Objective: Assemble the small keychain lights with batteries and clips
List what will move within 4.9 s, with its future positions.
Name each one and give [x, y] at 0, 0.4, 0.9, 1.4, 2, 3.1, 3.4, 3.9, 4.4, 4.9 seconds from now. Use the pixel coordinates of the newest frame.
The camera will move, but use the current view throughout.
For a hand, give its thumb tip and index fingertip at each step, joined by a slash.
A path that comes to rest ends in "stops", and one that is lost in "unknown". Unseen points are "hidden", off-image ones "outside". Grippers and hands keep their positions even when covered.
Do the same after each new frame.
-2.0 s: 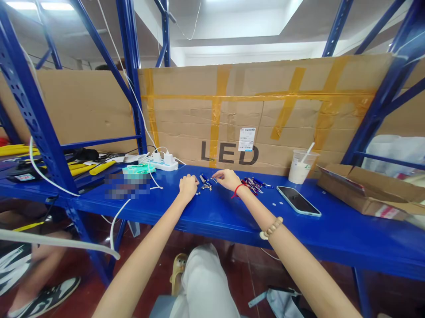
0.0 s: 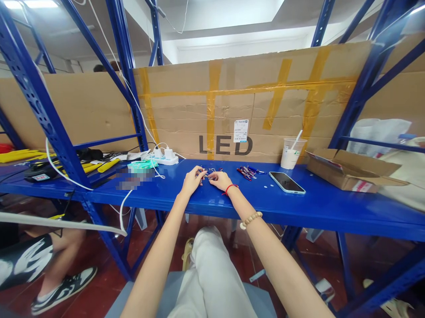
left hand: [206, 172]/[205, 172] [207, 175]/[204, 172] [206, 176]/[208, 176] [205, 175]/[207, 175] [201, 169]/[197, 170] [204, 174]/[206, 171] [205, 175]/[206, 174] [204, 177]/[206, 175] [205, 175]/[203, 172] [207, 177]/[204, 175]
right hand: [211, 181]/[207, 178] [210, 180]/[207, 178] [210, 177]/[209, 177] [207, 172]/[206, 172] [208, 173]/[208, 173] [207, 169]/[206, 169] [206, 172]/[206, 172] [204, 175]/[205, 175] [208, 179]/[208, 179] [211, 178]/[211, 179]

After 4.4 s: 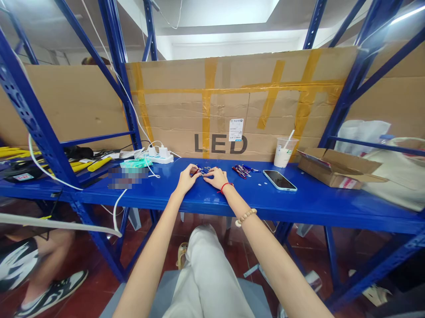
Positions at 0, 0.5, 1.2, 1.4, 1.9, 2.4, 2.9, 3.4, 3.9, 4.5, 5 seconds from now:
right hand: [204, 178]/[203, 177] [207, 177]/[206, 177] [203, 169]/[203, 170] [202, 171]/[202, 171] [200, 174]/[200, 173] [205, 170]/[203, 169] [205, 176]/[203, 174] [205, 175]/[206, 177] [205, 177]/[206, 177] [204, 179]/[203, 179] [206, 169]/[204, 169]

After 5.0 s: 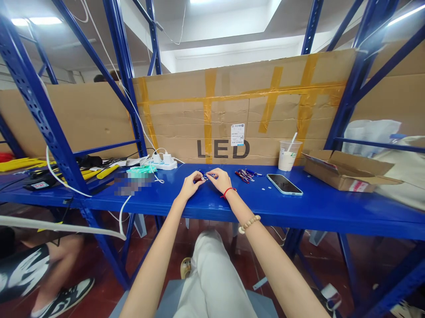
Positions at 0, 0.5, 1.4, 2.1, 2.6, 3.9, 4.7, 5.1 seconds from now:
small red keychain light: [199, 180] [199, 179] [188, 173] [195, 178] [195, 178] [199, 177] stops
left hand: [205, 180]/[203, 178] [205, 180]/[202, 178] [192, 169]/[193, 170] [200, 174]/[201, 175] [200, 173]/[201, 176] [204, 177]/[203, 177] stops
right hand: [208, 174]/[207, 174] [204, 177]/[203, 177] [217, 175]/[212, 172] [200, 184]/[197, 185] [205, 184]/[201, 185] [204, 175]/[205, 175] stops

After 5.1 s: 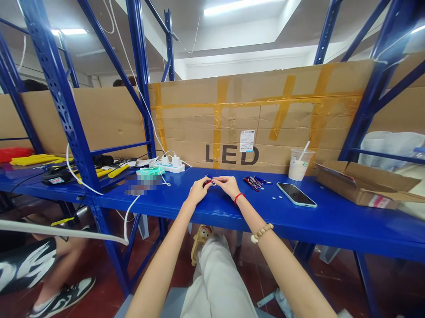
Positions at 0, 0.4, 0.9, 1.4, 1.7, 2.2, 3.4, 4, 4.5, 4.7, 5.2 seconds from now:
right hand: [213, 180]/[212, 179] [213, 183]/[212, 182] [213, 184]/[211, 183] [215, 186]/[213, 187] [214, 183]/[213, 186] [213, 181]/[216, 187] [213, 184]/[216, 184] [214, 184]/[215, 183] [213, 184]/[213, 185] [212, 184]/[214, 188] [212, 183]/[213, 181]

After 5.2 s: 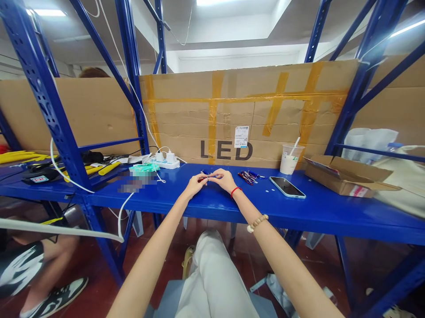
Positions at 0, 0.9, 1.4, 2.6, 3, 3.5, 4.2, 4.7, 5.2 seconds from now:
small red keychain light: [204, 179] [204, 181] [203, 178] [196, 173] [196, 173] [195, 173] [198, 176] [199, 177] [211, 173]
left hand: [208, 179]/[210, 177] [210, 182]/[208, 183] [210, 178]/[209, 177] [197, 168]/[200, 175] [198, 168]/[200, 176] [199, 167]/[199, 175] [205, 176]/[201, 178] [203, 176]/[201, 179] [202, 170]/[204, 178]
right hand: [208, 178]/[209, 176] [209, 180]/[211, 181] [211, 170]/[210, 175] [214, 181]/[218, 171] [218, 180]/[219, 177] [216, 181]/[218, 182] [206, 177]/[204, 178] [204, 185]/[204, 189] [212, 173]/[210, 177]

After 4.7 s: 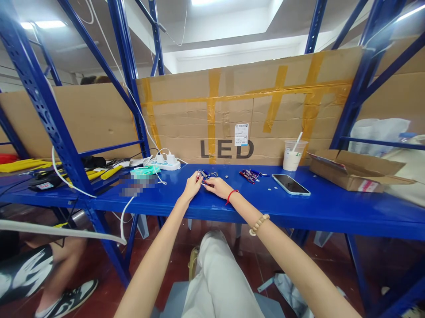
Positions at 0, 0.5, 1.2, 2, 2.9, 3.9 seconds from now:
small red keychain light: [199, 178] [210, 173] [206, 175] [210, 178] [245, 174] hidden
left hand: [203, 177]/[200, 180] [201, 171]/[204, 178] [206, 177]/[208, 177] [206, 181]/[206, 177] [202, 179]/[203, 177] [200, 182]/[209, 176]
right hand: [204, 186]/[204, 189] [211, 173]/[210, 177] [210, 174]/[208, 177] [212, 176]/[208, 177] [234, 177]/[238, 175] [227, 178]/[223, 178]

